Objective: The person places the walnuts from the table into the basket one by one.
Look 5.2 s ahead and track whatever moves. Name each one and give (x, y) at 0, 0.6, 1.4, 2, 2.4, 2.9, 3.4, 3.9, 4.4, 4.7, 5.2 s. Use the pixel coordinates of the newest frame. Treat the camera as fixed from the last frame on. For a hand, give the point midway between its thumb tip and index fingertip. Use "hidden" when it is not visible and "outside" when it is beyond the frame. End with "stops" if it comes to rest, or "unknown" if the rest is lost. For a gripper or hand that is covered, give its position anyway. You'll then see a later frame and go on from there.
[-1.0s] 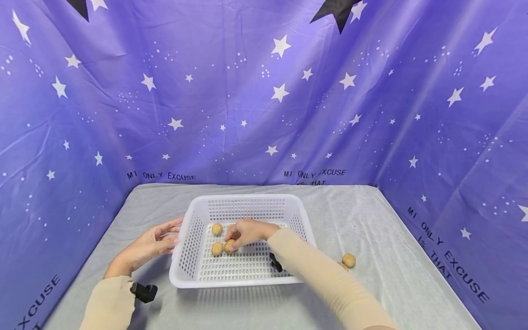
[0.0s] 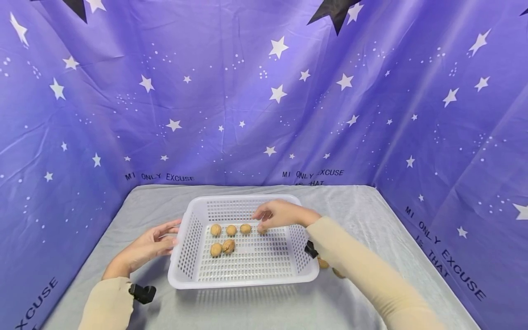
light brown walnut: (323, 263) (323, 263) (323, 262) (324, 254) (329, 234) (300, 219) (263, 229) (244, 243) stops
right hand: (259, 226) (311, 219) (325, 260) (328, 253) (334, 233) (303, 218) (265, 230) (245, 243) (246, 247) (246, 247) (251, 236)

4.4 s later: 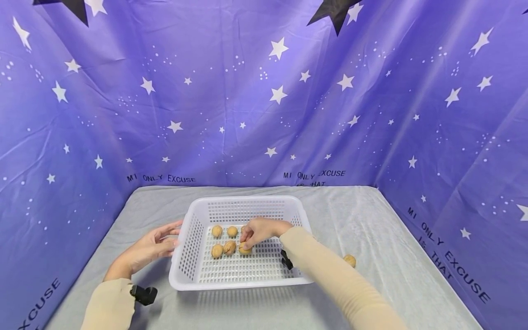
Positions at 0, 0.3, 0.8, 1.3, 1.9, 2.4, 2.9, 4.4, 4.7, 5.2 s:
light brown walnut: (350, 261) (350, 261) (350, 261) (350, 261) (350, 261) (350, 261) (350, 263) (284, 220) (269, 228) (260, 246)
right hand: (246, 248) (246, 248) (251, 237) (281, 223) (334, 226) (348, 250) (352, 261) (287, 221) (271, 230) (262, 247)

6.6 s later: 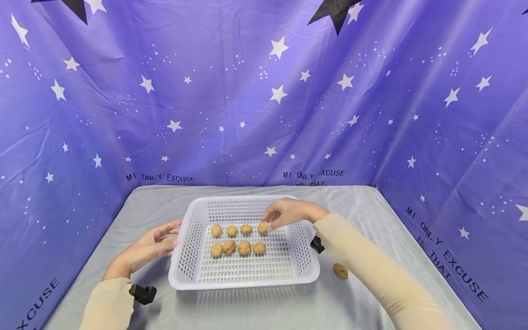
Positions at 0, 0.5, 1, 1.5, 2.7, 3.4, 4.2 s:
darker oval walnut: (340, 270) (340, 270) (340, 270) (340, 270) (334, 240) (291, 227) (272, 243)
right hand: (270, 228) (301, 223) (330, 237) (340, 264) (335, 239) (292, 227) (272, 244)

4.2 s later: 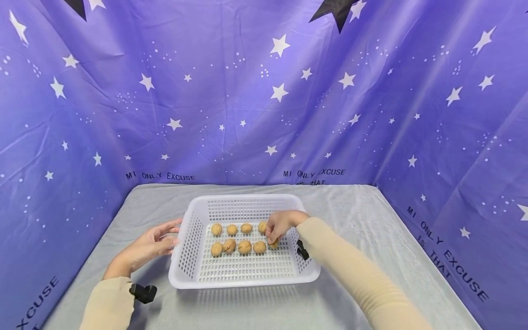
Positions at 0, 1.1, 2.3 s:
right hand: (273, 243) (272, 234) (317, 221)

